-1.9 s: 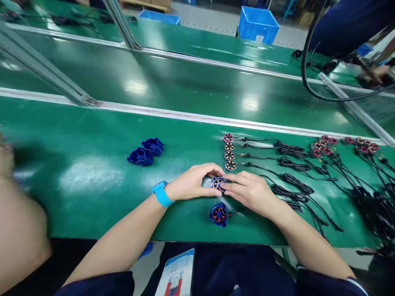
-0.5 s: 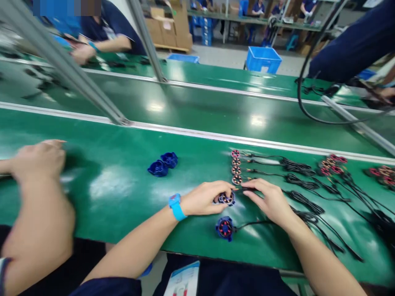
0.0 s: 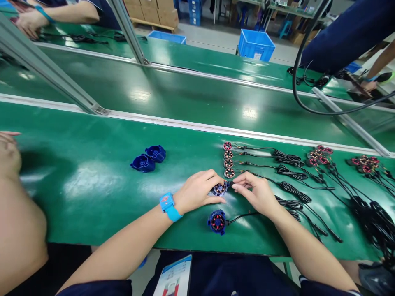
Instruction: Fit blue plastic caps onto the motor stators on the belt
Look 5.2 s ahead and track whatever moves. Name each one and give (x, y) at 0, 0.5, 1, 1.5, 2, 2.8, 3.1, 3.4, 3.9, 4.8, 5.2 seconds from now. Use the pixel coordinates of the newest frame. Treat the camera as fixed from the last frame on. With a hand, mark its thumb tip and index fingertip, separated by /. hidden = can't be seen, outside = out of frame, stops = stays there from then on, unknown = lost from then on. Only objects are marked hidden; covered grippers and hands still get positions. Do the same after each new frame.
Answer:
left hand: (226, 204)/(222, 185) (223, 197)/(216, 184) (222, 190)/(217, 185) (222, 193)/(216, 184) (221, 197)/(217, 177) (221, 191)/(225, 184) (221, 192)/(224, 185) (219, 192)/(224, 187) (218, 194)/(215, 174) (218, 197)/(212, 185) (219, 241)/(212, 227)
right hand: (234, 187)/(234, 184) (225, 191)/(224, 191) (227, 195)/(218, 192) (226, 195)/(220, 189) (223, 192)/(219, 185) (223, 191)/(225, 183) (222, 191)/(224, 183) (223, 191)/(224, 184) (221, 192)/(224, 181) (227, 196)/(221, 177) (285, 213)/(284, 202)

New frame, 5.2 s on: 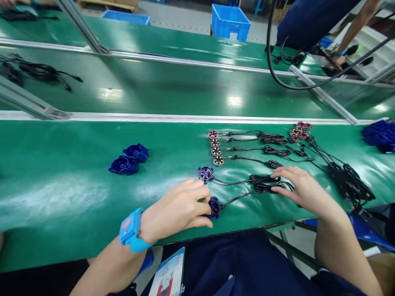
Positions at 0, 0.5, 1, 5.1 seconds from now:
blue-capped red stator with cable: (214, 207) (203, 191) (203, 195) hidden
left hand: (214, 225)/(206, 214) (200, 200)/(197, 194) (202, 197)/(197, 189) unknown
right hand: (272, 188)/(271, 178) (270, 196)/(271, 191) (261, 199)/(265, 185) (256, 13)/(259, 7)

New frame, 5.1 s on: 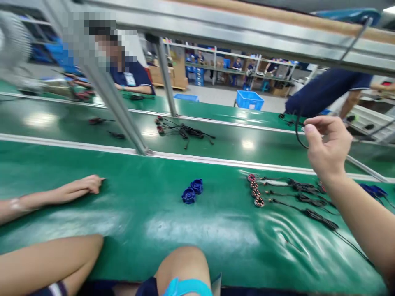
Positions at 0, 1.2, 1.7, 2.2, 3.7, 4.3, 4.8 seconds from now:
red stator with black cable: (160, 127) (169, 130) (177, 129) (197, 133) (221, 142) (247, 167) (264, 215)
copper stator with black cable: (162, 132) (171, 133) (177, 132) (195, 135) (220, 143) (248, 173) (269, 225)
right hand: (301, 131)/(300, 127) (205, 140)/(207, 138) (212, 140)/(211, 135) (222, 149)/(221, 144) (262, 155)/(266, 153) (329, 198)/(336, 195) (357, 248)/(358, 243)

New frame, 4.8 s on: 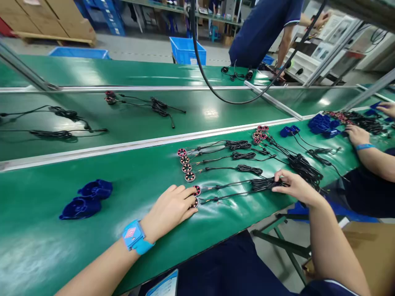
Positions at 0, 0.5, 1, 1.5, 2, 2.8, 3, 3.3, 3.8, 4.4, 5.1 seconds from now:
copper stator with black cable: (194, 202) (191, 202) (191, 209) (193, 213) (190, 210) (189, 199) stops
pair of stators with black cables: (111, 98) (111, 98) (111, 98) (111, 98) (111, 98) (111, 98) (111, 98) (111, 98) (111, 98) (111, 98) (181, 92)
left hand: (196, 208)/(191, 206) (194, 208)/(189, 206) (195, 213)/(192, 208) (198, 216)/(195, 211) (194, 210)/(191, 199) (195, 198)/(194, 191) (195, 199)/(193, 191) (191, 220)/(190, 210) (189, 204)/(187, 194) (175, 184)/(170, 171) (175, 184)/(170, 171)
right hand: (273, 189)/(276, 183) (230, 198)/(227, 188) (198, 205)/(202, 204) (198, 203)/(201, 206) (211, 189)/(204, 184) (200, 186)/(202, 190) (200, 187)/(197, 186) (237, 194)/(234, 184) (251, 180)/(254, 173) (211, 110)/(211, 102) (219, 113)/(219, 109)

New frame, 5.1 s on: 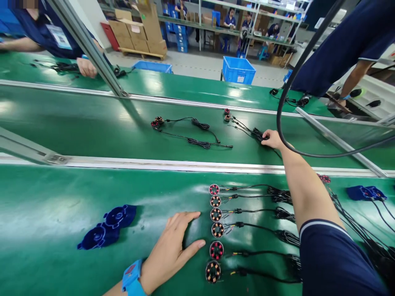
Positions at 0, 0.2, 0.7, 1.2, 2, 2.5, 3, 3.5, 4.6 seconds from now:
pair of stators with black cables: (227, 115) (235, 118) hidden (338, 151) (261, 164) (221, 179) (206, 176) stops
left hand: (201, 239)/(200, 217) (200, 238)/(199, 216) (227, 198)/(222, 181) (263, 147)/(262, 137) (230, 165)/(228, 156) (212, 183)/(211, 174) (207, 185)/(208, 184) (209, 186)/(210, 185) (209, 175)/(208, 175)
right hand: (262, 144)/(263, 139) (262, 143)/(264, 138) (283, 147)/(294, 143) (324, 182)/(324, 175) (302, 184)/(298, 175) (272, 177)/(272, 176) (218, 176)/(216, 181) (217, 177)/(216, 178) (217, 176)/(216, 174)

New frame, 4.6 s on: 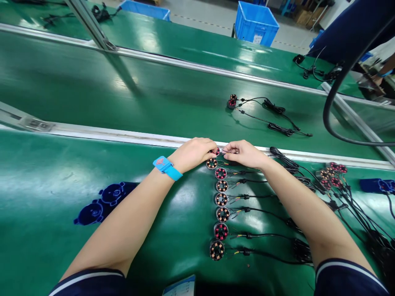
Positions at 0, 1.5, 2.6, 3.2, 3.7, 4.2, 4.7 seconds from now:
pair of stators with black cables: (233, 101) (255, 107) (193, 126) (201, 123) (192, 262) outside outside
left hand: (215, 155)/(214, 154) (213, 157)/(211, 149) (193, 134)/(192, 132) (198, 133)/(196, 129) (177, 237)/(179, 232) outside outside
right hand: (224, 157)/(223, 155) (250, 115)/(251, 108) (247, 128)/(250, 119) (273, 132)/(277, 129) (357, 271)/(355, 256) outside outside

